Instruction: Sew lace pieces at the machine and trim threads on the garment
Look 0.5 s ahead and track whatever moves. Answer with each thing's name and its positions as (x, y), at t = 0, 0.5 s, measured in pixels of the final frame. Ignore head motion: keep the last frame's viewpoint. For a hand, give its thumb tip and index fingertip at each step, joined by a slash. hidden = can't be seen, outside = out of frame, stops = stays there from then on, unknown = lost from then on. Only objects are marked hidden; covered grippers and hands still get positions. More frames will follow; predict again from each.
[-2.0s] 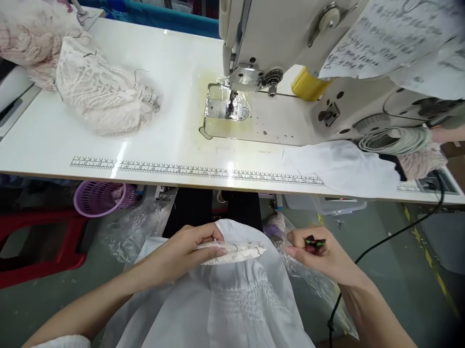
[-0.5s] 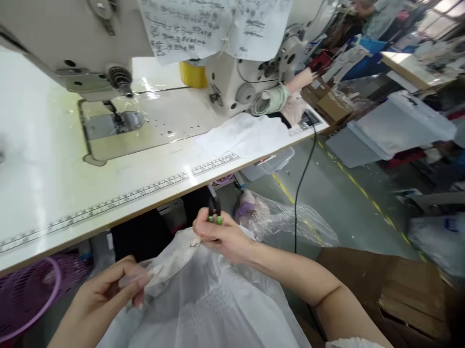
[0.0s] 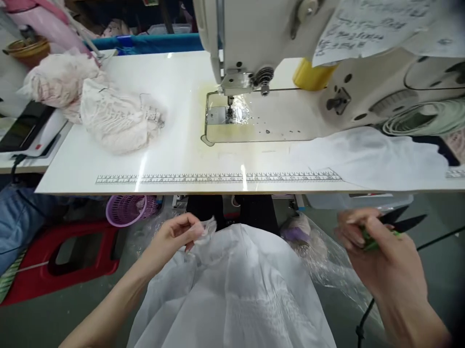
green thread snips: (389, 230) (253, 225)
small whitish translucent strip: (206, 230) (220, 238)
left hand: (202, 225)/(198, 234) (215, 236)/(214, 240)
right hand: (359, 215)/(351, 224) (224, 236)/(232, 238)

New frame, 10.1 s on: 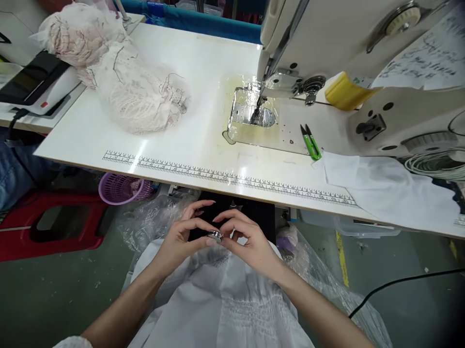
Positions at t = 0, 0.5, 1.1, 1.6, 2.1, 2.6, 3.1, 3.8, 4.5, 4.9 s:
left hand: (215, 237)/(215, 234) (218, 231)/(218, 226) (220, 238)/(219, 229) (217, 236)/(218, 231) (217, 238)/(224, 232) (217, 238)/(226, 234) (215, 235)/(224, 230) (220, 233)/(224, 227) (223, 237)/(221, 228) (224, 238)/(222, 228)
right hand: (220, 239)/(218, 238) (234, 229)/(235, 234) (239, 233)/(241, 237) (246, 233)/(250, 238) (230, 234)/(236, 244) (226, 234)/(235, 248) (224, 231)/(233, 245) (231, 226)/(237, 240) (237, 230)/(238, 240) (244, 227)/(244, 237)

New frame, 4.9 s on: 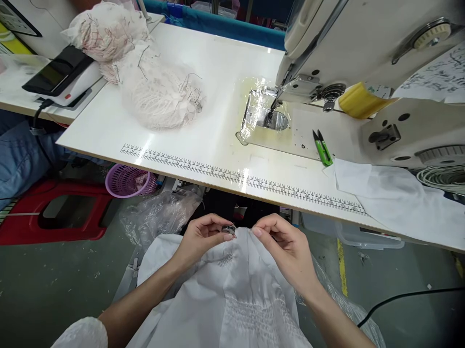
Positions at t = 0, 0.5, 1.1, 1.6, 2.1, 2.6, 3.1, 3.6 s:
metal bobbin case: (228, 230) (235, 250) (243, 235) (236, 226) (242, 225) stops
left hand: (234, 236)/(231, 226) (239, 254)/(240, 235) (247, 240)/(251, 234) (237, 228)/(247, 221) (236, 227)/(249, 222) (235, 228)/(247, 223) (234, 228)/(244, 223) (236, 228)/(247, 221)
right hand: (256, 226)/(255, 236) (243, 219)/(244, 226) (238, 225)/(239, 232) (247, 223)/(244, 227) (246, 227)/(254, 243) (242, 227)/(252, 241) (244, 228)/(255, 239) (252, 222)/(263, 237)

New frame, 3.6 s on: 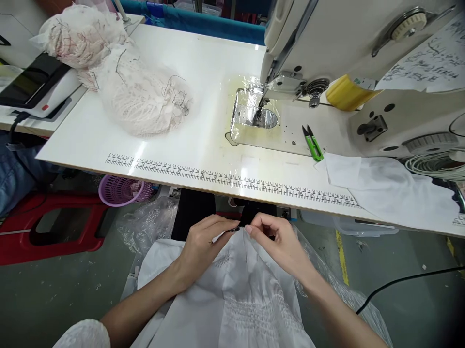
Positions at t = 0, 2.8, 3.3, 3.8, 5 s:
right hand: (245, 224)/(257, 239) (294, 172)/(281, 170) (296, 172)/(284, 169) (281, 144)/(280, 144) (273, 106)/(267, 116)

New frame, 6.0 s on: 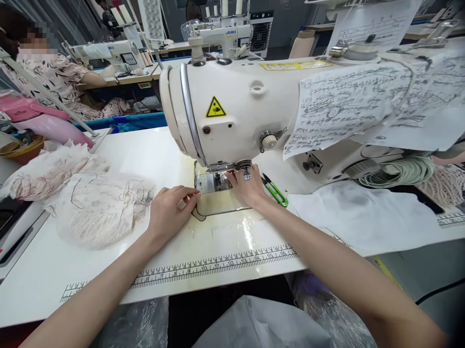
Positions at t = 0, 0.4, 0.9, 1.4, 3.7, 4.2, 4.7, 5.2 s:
green thread snips: (275, 191) (275, 191) (272, 186) (269, 181) (261, 181) stops
pink lace piece: (445, 187) (445, 187) (445, 187) (445, 187) (445, 187) (448, 187) (462, 226) (252, 216)
left hand: (196, 193)/(197, 195) (200, 195)/(202, 191) (212, 182)/(215, 186) (203, 176)/(204, 181) unknown
right hand: (229, 169)/(227, 174) (228, 168)/(227, 172) (236, 182)/(237, 182) (280, 183)/(275, 187) (292, 186)/(289, 188) outside outside (259, 197)/(281, 216)

